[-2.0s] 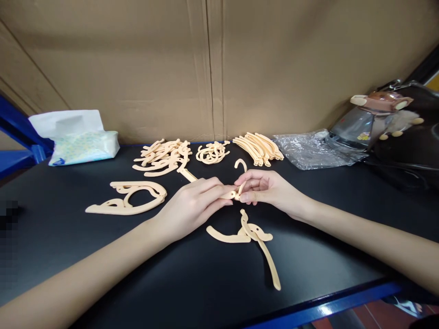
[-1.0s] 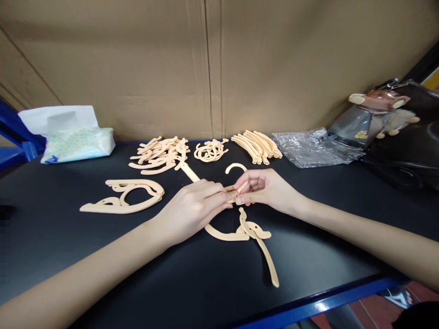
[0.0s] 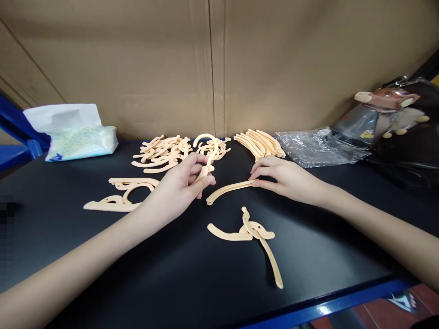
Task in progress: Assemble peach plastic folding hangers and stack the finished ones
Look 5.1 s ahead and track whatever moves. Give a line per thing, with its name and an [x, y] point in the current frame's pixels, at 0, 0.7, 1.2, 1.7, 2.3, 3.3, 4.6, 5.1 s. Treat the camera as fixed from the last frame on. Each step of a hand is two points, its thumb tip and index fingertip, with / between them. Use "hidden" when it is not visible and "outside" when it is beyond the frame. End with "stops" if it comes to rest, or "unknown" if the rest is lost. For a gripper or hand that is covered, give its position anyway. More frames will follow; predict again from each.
peach folding hanger with hook: [206, 168] [207, 170] [215, 176] [213, 177] [216, 188] [222, 196] [228, 170] [238, 162]
curved peach hanger arm: [231, 187] [240, 180] [243, 190] [242, 192] [244, 194] [244, 199] [247, 180] [257, 172]
left hand: [217, 177]/[211, 167] [225, 183]/[219, 174] [229, 186]/[225, 186] [220, 173]/[222, 186] [224, 185]/[226, 192] [229, 193]/[229, 201] [226, 186]/[226, 179] [216, 185]/[215, 186]
right hand: [253, 183]/[251, 185] [259, 161]/[272, 178] [243, 196]/[243, 194] [242, 198]/[242, 201] [242, 201]/[235, 198] [243, 206]/[232, 200] [243, 184]/[240, 183] [253, 173]/[260, 175]

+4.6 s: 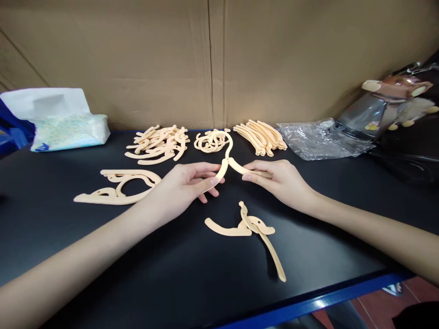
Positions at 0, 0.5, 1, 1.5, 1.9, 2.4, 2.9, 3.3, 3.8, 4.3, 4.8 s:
peach folding hanger with hook: [226, 161] [237, 153] [243, 163] [247, 162] [248, 162] [248, 162] [248, 162] [248, 162] [248, 162] [248, 162] [246, 167]
curved peach hanger arm: [247, 172] [258, 164] [263, 170] [265, 169] [276, 168] [276, 168] [276, 168] [276, 168] [276, 168] [276, 168] [280, 169]
peach hanger end piece with clip: [263, 237] [263, 237] [263, 237] [263, 237] [263, 237] [257, 239] [257, 246] [260, 244] [228, 163] [230, 194] [212, 189]
peach hanger end piece with clip: [237, 231] [237, 231] [237, 231] [237, 231] [237, 231] [237, 231] [247, 206] [230, 225] stops
left hand: [224, 178]/[224, 171] [214, 177]/[213, 178] [220, 184]/[221, 184] [224, 191]/[231, 187] [234, 213]/[244, 214] [234, 215]/[237, 216] [239, 221]/[243, 221] [235, 217]/[237, 221] [224, 177]/[212, 162] [231, 188]/[224, 199] [200, 173]/[182, 191]
right hand: [243, 176]/[239, 176] [253, 165]/[260, 167] [257, 169]/[272, 173] [259, 169]/[272, 169] [252, 189]/[256, 190] [252, 225]/[255, 216] [251, 212]/[262, 214] [247, 220]/[245, 207] [242, 189]/[246, 202] [237, 188]/[240, 205] [225, 191]/[223, 186]

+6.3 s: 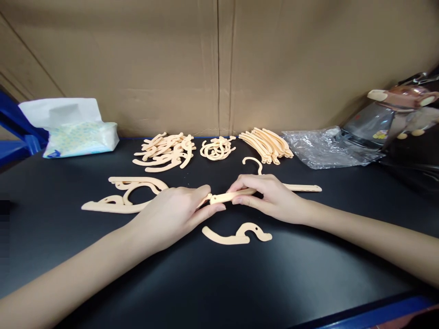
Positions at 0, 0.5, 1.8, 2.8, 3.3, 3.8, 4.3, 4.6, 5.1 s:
peach folding hanger with hook: [258, 184] [261, 177] [259, 178] [252, 186] [251, 186] [239, 196] [222, 212] [217, 214] [203, 228]
curved peach hanger arm: [292, 187] [290, 184] [281, 175] [299, 185] [298, 189] [268, 191] [245, 203] [242, 207] [234, 222]
peach hanger end piece with clip: [205, 198] [207, 205] hidden [215, 181] [224, 196] hidden hidden hidden hidden
peach hanger end piece with clip: [239, 238] [239, 238] [239, 238] [239, 238] [239, 238] [239, 238] [239, 238] [239, 238] [279, 240]
left hand: [218, 205]/[195, 212] [217, 208]/[197, 218] [218, 208]/[203, 215] [204, 193]/[218, 198] [221, 212]/[234, 192] [195, 191]/[209, 199] [192, 182]/[203, 191] [203, 189]/[214, 189] [204, 190]/[213, 194]
right hand: [233, 201]/[230, 200] [232, 203]/[232, 202] [231, 205]/[232, 205] [236, 201]/[238, 192] [234, 208]/[236, 189] [233, 204]/[240, 185] [236, 216]/[226, 209] [236, 215]/[227, 208] [270, 222]/[274, 232]

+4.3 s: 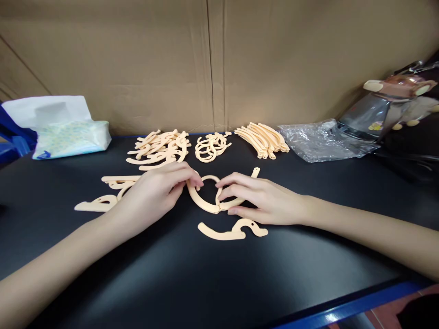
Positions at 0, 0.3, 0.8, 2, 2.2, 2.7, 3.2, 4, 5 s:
peach folding hanger with hook: [217, 208] [212, 210] [199, 225] [189, 192] [191, 193] [185, 194] [184, 195] [184, 194] [226, 201]
curved peach hanger arm: [240, 198] [237, 202] [230, 217] [230, 212] [232, 212] [226, 210] [239, 209] [239, 210] [264, 216]
peach hanger end piece with clip: hidden hidden hidden [191, 160] [190, 158] [174, 162] [173, 163] [174, 164] [186, 184]
peach hanger end piece with clip: [235, 233] [235, 233] [275, 233] [273, 204] [278, 210] [275, 214] [274, 214] [267, 210] [275, 191]
left hand: [187, 179]/[198, 188] [197, 186]/[209, 185] [198, 187]/[209, 191] [239, 216]/[241, 219] [242, 216]/[239, 219] [246, 215]/[232, 213] [246, 214]/[255, 212] [249, 215]/[247, 218] [247, 219]/[252, 219]
right hand: [231, 212]/[221, 205] [231, 210]/[222, 204] [266, 216]/[269, 226] [279, 212]/[276, 212] [283, 219]/[280, 219] [285, 222]/[280, 222] [282, 230]/[276, 226] [261, 227]/[256, 221] [286, 187]/[284, 202]

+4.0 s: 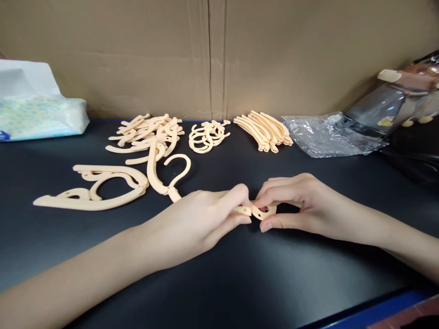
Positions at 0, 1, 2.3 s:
peach folding hanger with hook: [171, 190] [221, 199] [234, 233]
curved peach hanger arm: [235, 210] [263, 216] [230, 252]
peach hanger end piece with clip: [158, 153] [173, 178] [216, 209]
peach hanger end piece with clip: [268, 211] [277, 188] [217, 235]
left hand: [247, 216]/[244, 219] [244, 220]/[250, 220] [215, 252]/[234, 195]
right hand: [261, 231]/[254, 223] [289, 184]/[286, 201] [255, 271]/[228, 217]

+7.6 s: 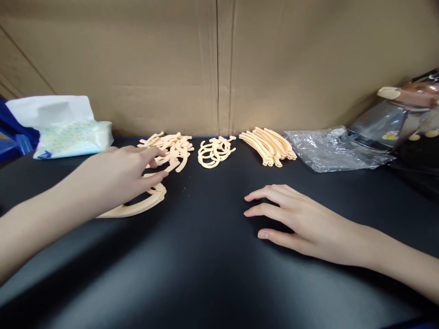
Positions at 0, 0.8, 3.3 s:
peach hanger end piece with clip: [161, 162] [162, 165] [232, 237]

